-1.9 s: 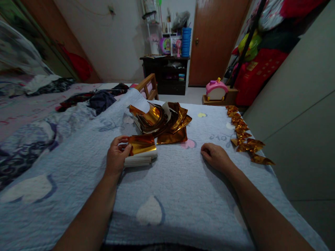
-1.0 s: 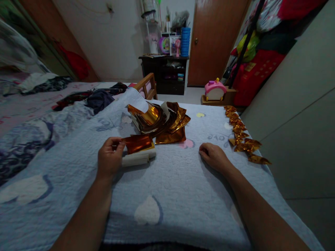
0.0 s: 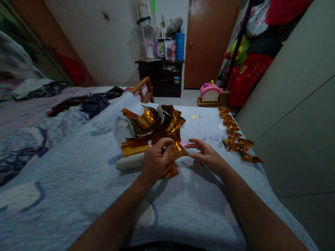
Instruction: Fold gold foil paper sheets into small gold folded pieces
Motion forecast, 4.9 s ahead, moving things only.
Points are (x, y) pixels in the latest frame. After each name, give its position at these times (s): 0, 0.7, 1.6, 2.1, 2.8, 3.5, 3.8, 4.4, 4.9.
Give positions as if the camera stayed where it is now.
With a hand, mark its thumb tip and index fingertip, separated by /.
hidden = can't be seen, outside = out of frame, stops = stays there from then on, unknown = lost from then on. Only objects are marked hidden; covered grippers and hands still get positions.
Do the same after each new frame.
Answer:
gold foil paper sheet: (174, 156) (183, 152) (185, 170) (184, 165) stops
left hand: (171, 145)/(174, 143) (177, 154)/(183, 146) (175, 174)/(188, 162) (185, 163)/(184, 163) (179, 160)/(175, 161) (177, 159)/(176, 161) (178, 162)/(178, 161) (176, 160)/(176, 160) (175, 159)/(176, 160)
right hand: (190, 156)/(187, 142) (192, 155)/(186, 149) (192, 164)/(189, 169) (190, 160)/(187, 165) (190, 157)/(187, 151) (192, 163)/(188, 159) (192, 166)/(189, 162) (192, 165)/(190, 159) (192, 164)/(189, 158)

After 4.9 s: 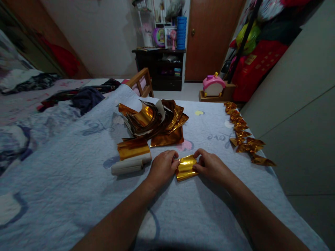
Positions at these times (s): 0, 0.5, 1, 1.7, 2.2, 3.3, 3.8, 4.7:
left hand: (177, 161)/(178, 161) (177, 161)/(179, 162) (183, 161)/(184, 160) (187, 160)/(186, 161) (184, 156)/(185, 161) (182, 153)/(181, 159) stops
right hand: (196, 167)/(193, 159) (195, 166)/(193, 156) (194, 162)/(197, 162) (194, 157)/(198, 161) stops

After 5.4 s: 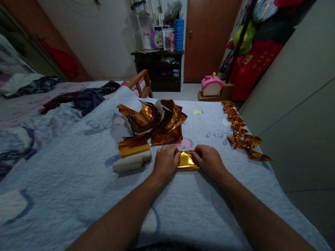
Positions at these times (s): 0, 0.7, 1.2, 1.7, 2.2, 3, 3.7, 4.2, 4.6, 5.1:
left hand: (179, 153)/(179, 157) (180, 154)/(182, 156) (183, 160)/(184, 160) (183, 168)/(186, 158) (180, 169)/(186, 159) (181, 175)/(186, 162) (186, 175)/(185, 168) (184, 173)/(188, 168) (184, 166)/(187, 166) (182, 166)/(184, 167)
right hand: (193, 153)/(194, 157) (194, 152)/(193, 151) (190, 156)/(188, 159) (185, 163)/(187, 159) (185, 167)/(190, 153) (199, 163)/(193, 145) (190, 168)/(186, 167) (191, 169)/(183, 164) (188, 166)/(181, 162) (188, 164)/(182, 164)

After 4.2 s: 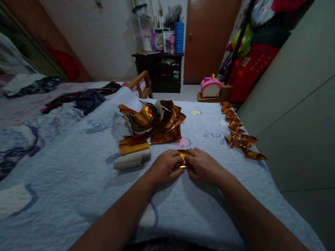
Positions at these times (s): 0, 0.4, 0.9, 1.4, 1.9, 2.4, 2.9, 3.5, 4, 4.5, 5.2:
left hand: (182, 170)/(185, 166) (182, 164)/(184, 164) (180, 165)/(182, 166) (179, 164)/(179, 167) (179, 163)/(180, 166) (178, 159)/(177, 163) (177, 159)/(175, 163) (176, 160)/(174, 163) (176, 159)/(174, 162) (184, 166)/(187, 165) (184, 168)/(184, 169)
right hand: (188, 167)/(181, 162) (186, 164)/(179, 160) (186, 162)/(180, 162) (200, 161)/(196, 160) (188, 162)/(186, 166) (191, 158)/(190, 163) (191, 159)/(192, 163) (191, 158)/(192, 162) (191, 158)/(192, 162) (192, 159)/(193, 160) (196, 152)/(193, 151)

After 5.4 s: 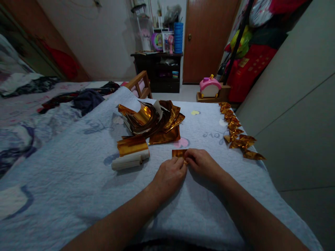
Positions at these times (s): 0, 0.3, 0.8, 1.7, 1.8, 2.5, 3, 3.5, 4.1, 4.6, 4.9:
left hand: (182, 170)/(185, 168) (178, 174)/(182, 172) (172, 174)/(177, 171) (173, 173)/(176, 173) (174, 170)/(176, 171) (180, 163)/(179, 164) (179, 157)/(180, 160) (177, 150)/(179, 153) (178, 153)/(179, 153) (177, 152)/(177, 152) (176, 151)/(177, 151)
right hand: (188, 158)/(185, 161) (187, 159)/(185, 161) (180, 160)/(182, 157) (197, 161)/(188, 143) (198, 161)/(189, 142) (190, 161)/(185, 160) (190, 155)/(187, 156) (190, 151)/(191, 145) (193, 147)/(197, 148) (194, 146)/(196, 147) (193, 147)/(194, 146)

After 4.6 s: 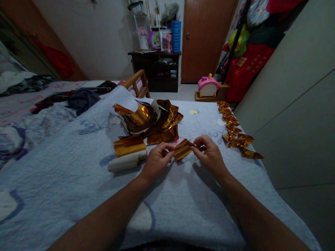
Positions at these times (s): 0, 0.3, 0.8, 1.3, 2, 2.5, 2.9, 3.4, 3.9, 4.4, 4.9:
gold foil paper sheet: (182, 150) (182, 149) (184, 150) (183, 152) (182, 152) (185, 154) (173, 143) (186, 148) (188, 150) (183, 152) (180, 157)
left hand: (175, 152)/(176, 152) (175, 151)/(175, 151) (173, 153)/(178, 152) (176, 153)/(177, 149) (178, 152)/(172, 140) (178, 152)/(177, 151) (178, 155)/(176, 147) (184, 158)/(182, 149) (182, 162)/(179, 143) (178, 158)/(182, 157) (172, 162)/(178, 157)
right hand: (192, 146)/(194, 147) (191, 147)/(193, 146) (187, 150)/(183, 150) (187, 152)/(186, 153) (188, 150)/(187, 152) (191, 150)/(190, 149) (188, 162)/(182, 148) (184, 153)/(184, 152) (190, 150)/(186, 151) (191, 157)/(186, 154) (191, 165)/(185, 162)

